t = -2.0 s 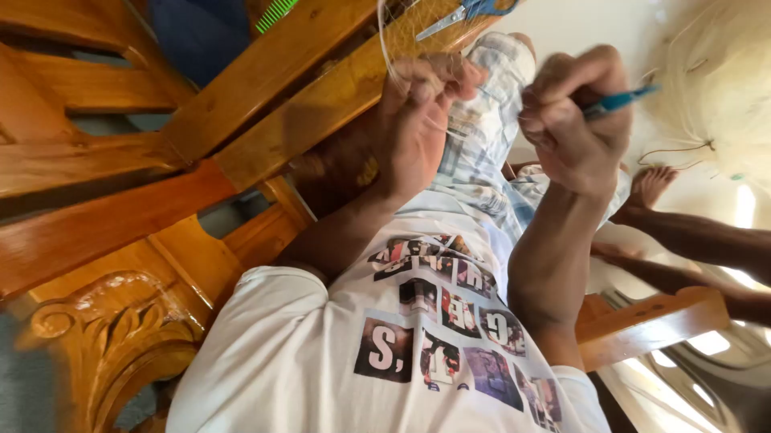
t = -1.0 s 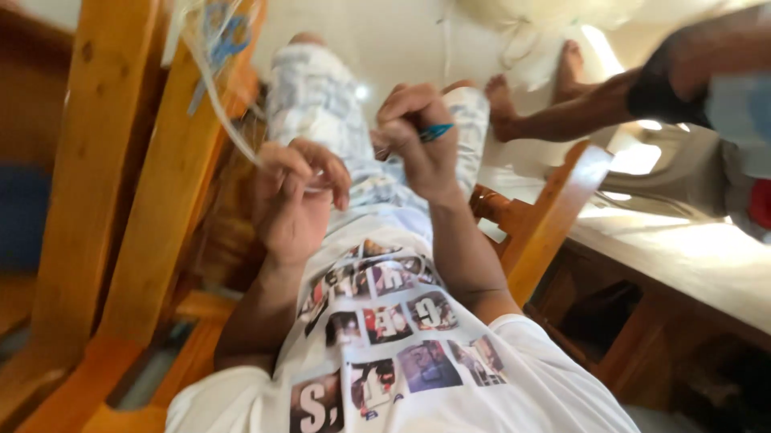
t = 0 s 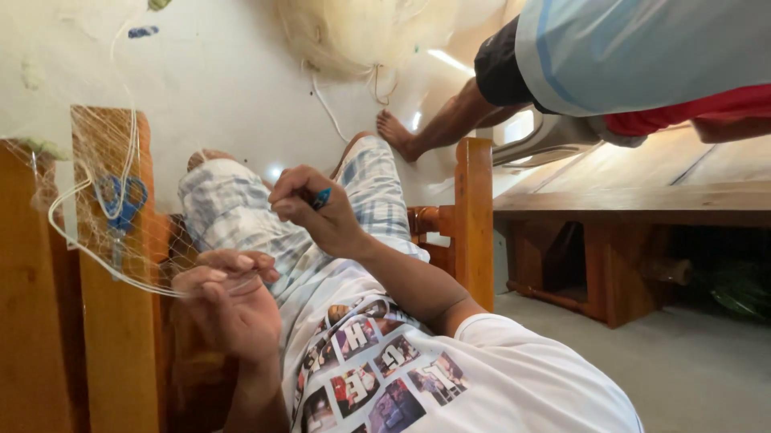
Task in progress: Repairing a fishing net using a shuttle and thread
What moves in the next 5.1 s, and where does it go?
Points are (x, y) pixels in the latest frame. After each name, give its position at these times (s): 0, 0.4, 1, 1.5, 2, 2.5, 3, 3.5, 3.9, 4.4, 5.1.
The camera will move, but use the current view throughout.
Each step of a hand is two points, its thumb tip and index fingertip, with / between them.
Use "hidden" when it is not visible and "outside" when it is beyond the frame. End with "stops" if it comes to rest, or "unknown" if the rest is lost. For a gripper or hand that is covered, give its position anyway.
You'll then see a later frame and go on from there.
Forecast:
blue netting shuttle: (320, 198) (314, 198) (300, 205) (305, 214) (318, 206) (323, 224) (310, 256) (283, 264) (286, 267) (291, 255) (262, 269)
clear fishing net with white cord: (127, 229) (105, 256) (157, 284) (154, 319) (165, 316) (175, 314) (174, 320) (174, 323) (176, 326) (170, 335) (174, 316)
left hand: (208, 287)/(219, 280) (187, 297)/(208, 287) (224, 280)/(206, 246) (220, 300)/(222, 283) (221, 299)/(223, 286) (241, 293)/(235, 283) (238, 297)/(235, 279) (244, 300)/(245, 289) (249, 308)/(255, 294) (243, 317)/(250, 301) (254, 289)/(246, 275)
right hand: (280, 203)/(277, 199) (270, 202)/(275, 198) (254, 213)/(264, 202) (258, 226)/(269, 216) (275, 213)/(282, 204) (273, 235)/(284, 229) (256, 266)/(260, 255) (283, 286)/(263, 254) (260, 282)/(277, 260) (268, 269)/(283, 248) (332, 201)/(322, 196)

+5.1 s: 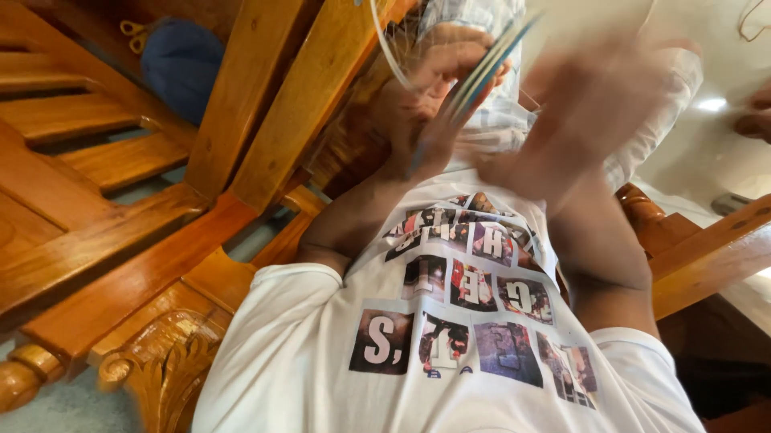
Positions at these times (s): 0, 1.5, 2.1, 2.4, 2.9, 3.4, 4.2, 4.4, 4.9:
blue netting shuttle: (476, 87) (534, 157) (529, 97) (626, 165) (600, 248) (503, 235) outside outside outside
clear fishing net with white cord: (404, 42) (393, 49) (406, 41) (397, 48) (391, 53) (397, 40) (404, 15) (393, 8) outside
left hand: (488, 85)/(496, 61) (464, 78)/(483, 68) (484, 82)/(500, 76) (483, 83)/(499, 77) (465, 77)/(479, 71) (473, 79)/(483, 83) (480, 79)/(490, 71) (474, 75)/(481, 73) (471, 92)/(452, 81)
right hand: (625, 71)/(620, 56) (538, 187)/(497, 127) (524, 101)/(542, 74) (724, 185)/(696, 131) (548, 230)/(526, 234) (466, 204)/(449, 201) outside outside (651, 164)/(614, 178)

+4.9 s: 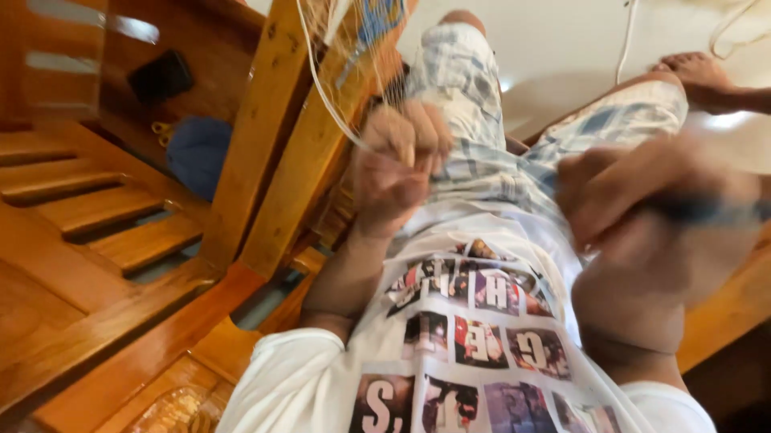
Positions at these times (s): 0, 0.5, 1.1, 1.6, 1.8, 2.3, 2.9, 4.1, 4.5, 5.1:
blue netting shuttle: (705, 210) (465, 169) (458, 158) (432, 227) (462, 248) (547, 303) (620, 124) (462, 205) (456, 181) (448, 145)
clear fishing net with white cord: (355, 78) (362, 86) (372, 106) (371, 112) (362, 121) (371, 116) (358, 119) (379, 137) (356, 139) (366, 131)
left hand: (426, 181)/(412, 170) (405, 131)/(408, 157) (421, 145)/(427, 171) (432, 160)/(442, 188) (417, 170)/(436, 185) (422, 153)/(426, 168) (410, 156)/(430, 150) (447, 205)/(437, 199) (433, 213)/(413, 186) (418, 156)/(442, 174)
right hand: (596, 232)/(572, 244) (454, 165)/(460, 162) (458, 156)/(463, 145) (408, 247)/(482, 207) (479, 308)/(529, 286) (501, 284)/(478, 278) (662, 72)/(596, 102) (469, 211)/(465, 191) (419, 361)/(414, 376) (454, 120)/(469, 128)

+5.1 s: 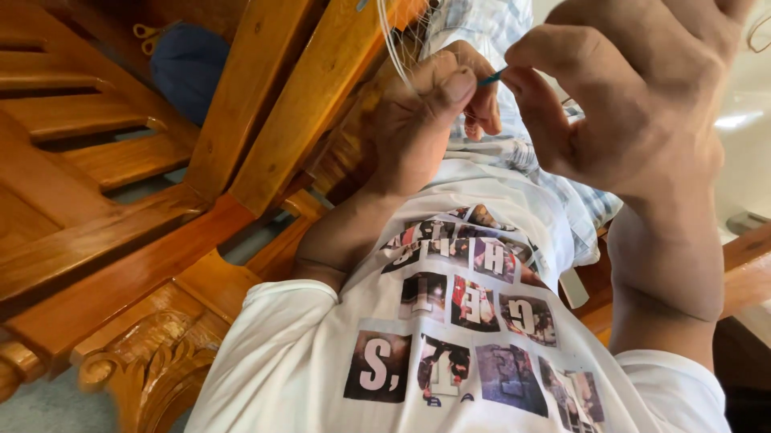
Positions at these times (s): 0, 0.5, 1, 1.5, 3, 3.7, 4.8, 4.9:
blue netting shuttle: (496, 78) (595, 120) (600, 105) hidden (596, 156) (714, 35) (486, 232) (497, 209)
clear fishing net with white cord: (407, 42) (409, 51) (395, 39) (366, 25) (416, 46) (427, 59) (413, 56) (411, 56)
left hand: (467, 82)/(483, 111) (472, 122)/(465, 118) (443, 111)/(442, 122) (419, 103)/(426, 113) (447, 130)/(446, 135) (490, 124)/(456, 127) (491, 132)/(461, 123) (484, 130)/(458, 125)
right hand: (511, 46)/(525, 60) (562, 103)/(536, 100) (532, 121)/(539, 109) outside (563, 175)/(550, 177) (668, 44)/(620, 42) (474, 272)/(451, 202) (515, 217)/(486, 188)

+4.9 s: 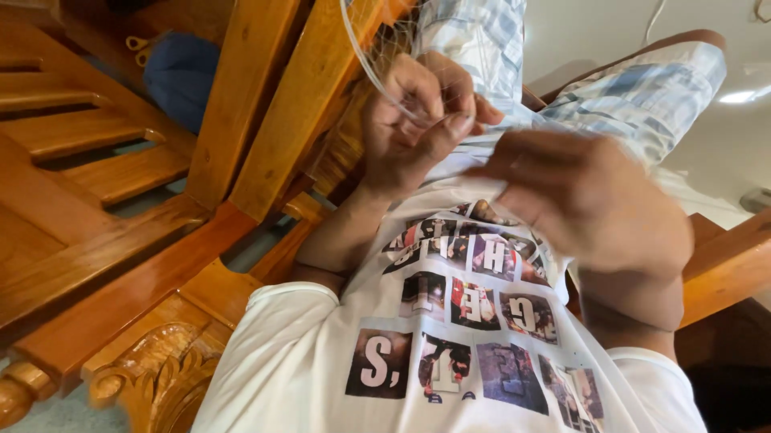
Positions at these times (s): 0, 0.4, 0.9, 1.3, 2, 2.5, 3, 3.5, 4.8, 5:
blue netting shuttle: (483, 200) (527, 92) (448, 146) (507, 111) (666, 15) (519, 52) (510, 92) hidden (727, 233) (595, 157)
clear fishing net with white cord: (383, 48) (386, 45) (365, 35) (365, 29) (352, 39) (390, 46) (393, 53) (371, 55) (383, 51) (387, 51)
left hand: (464, 120)/(437, 117) (454, 124)/(429, 116) (450, 109)/(428, 106) (429, 107)/(417, 98) (452, 97)/(413, 107) (481, 113)/(450, 113) (471, 133)/(449, 128) (459, 143)/(425, 112) (465, 121)/(439, 121) (462, 123)/(436, 121)
right hand: (497, 209)/(471, 180) (511, 78)/(523, 84) (433, 165)/(479, 147) (501, 111)/(520, 74) (594, 9)/outside outside/(561, 27) (477, 134)/(446, 104) (406, 313)/(402, 326) (745, 248)/(703, 211) (534, 134)/(564, 98)

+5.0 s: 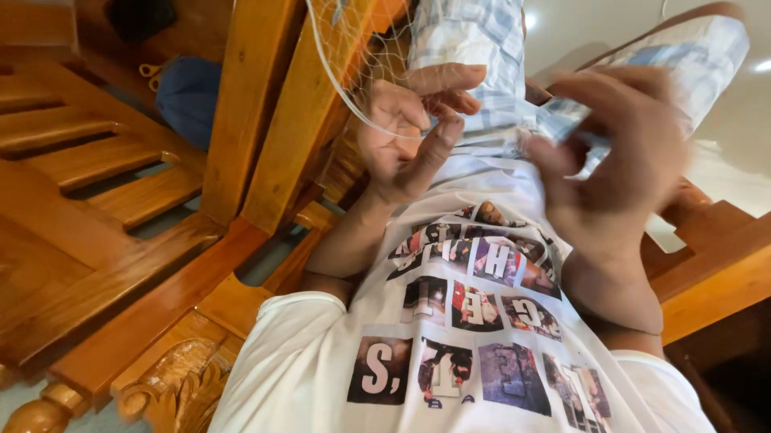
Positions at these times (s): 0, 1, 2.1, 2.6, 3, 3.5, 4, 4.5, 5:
blue netting shuttle: (593, 150) (598, 185) (610, 81) (478, 95) (486, 109) (521, 164) (480, 214) (511, 60) (545, 64)
clear fishing net with white cord: (367, 58) (376, 82) (354, 71) (366, 72) (373, 73) (358, 74) (355, 72) (352, 57) (378, 71)
left hand: (451, 124)/(425, 124) (466, 117)/(429, 125) (427, 92)/(415, 116) (442, 99)/(426, 121) (463, 111)/(447, 116) (408, 103)/(431, 115) (438, 103)/(417, 66) (413, 96)/(420, 99) (407, 88)/(419, 113)
right hand: (525, 131)/(556, 90) (549, 193)/(532, 166) (520, 109)/(498, 51) (505, 61)/(502, 82) (460, 142)/(498, 140) (488, 148)/(511, 107) (464, 180)/(439, 164) (477, 86)/(453, 50) (497, 71)/(493, 78)

